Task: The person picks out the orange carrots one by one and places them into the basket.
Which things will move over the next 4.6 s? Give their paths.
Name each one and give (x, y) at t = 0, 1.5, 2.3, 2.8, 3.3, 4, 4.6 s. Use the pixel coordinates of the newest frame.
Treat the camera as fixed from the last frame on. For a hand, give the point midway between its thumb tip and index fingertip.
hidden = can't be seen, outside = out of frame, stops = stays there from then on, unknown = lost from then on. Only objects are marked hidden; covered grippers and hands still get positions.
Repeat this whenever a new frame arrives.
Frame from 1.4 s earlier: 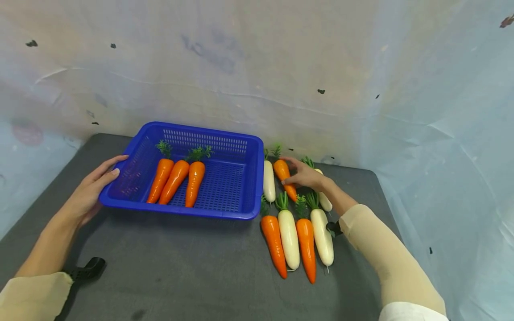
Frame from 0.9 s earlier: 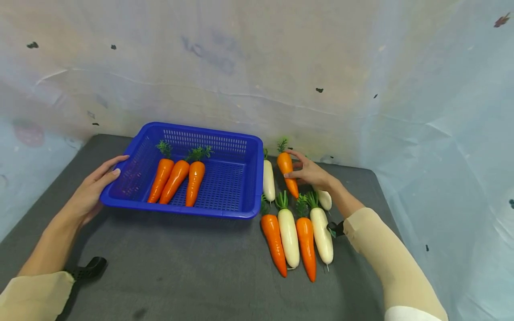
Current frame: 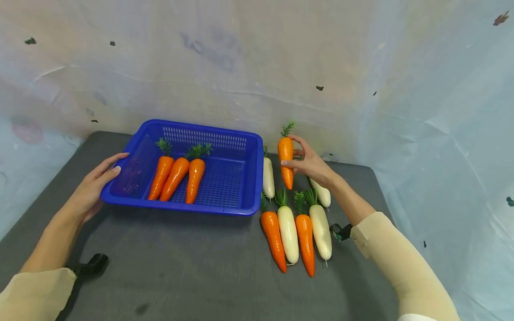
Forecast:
orange carrot: (286, 160) (226, 163) (208, 175) (204, 178) stops
right hand: (284, 149) (220, 151) (202, 164) (202, 168) (204, 159) (229, 156) (271, 170)

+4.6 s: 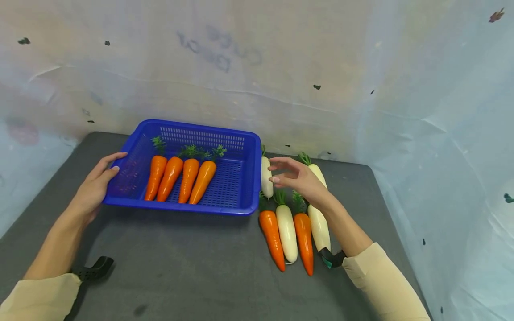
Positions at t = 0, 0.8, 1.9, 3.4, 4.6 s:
orange carrot: (304, 242) (304, 242) (304, 245) (291, 218) (245, 178)
right hand: (269, 170) (296, 207) (298, 224) (284, 199) (234, 157)

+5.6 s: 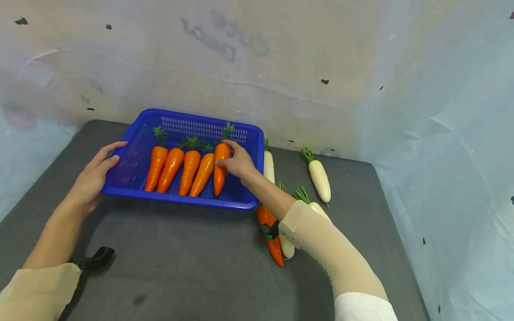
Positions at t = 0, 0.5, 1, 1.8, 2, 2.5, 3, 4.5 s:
right hand: (216, 151) (216, 159) (217, 160) (223, 147) (232, 152) (259, 176) (262, 208) (256, 218)

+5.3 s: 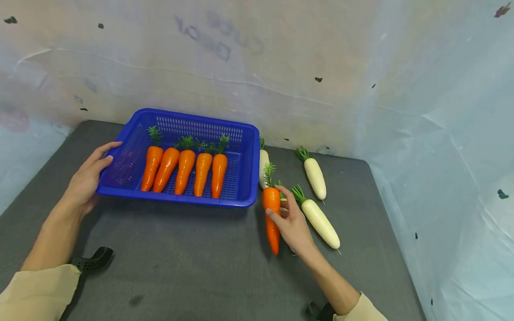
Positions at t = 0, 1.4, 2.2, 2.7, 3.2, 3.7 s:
orange carrot: (272, 218) (252, 171) (233, 165) (223, 165) (229, 173) (235, 180)
right hand: (267, 199) (242, 152) (225, 150) (218, 151) (218, 152) (218, 145)

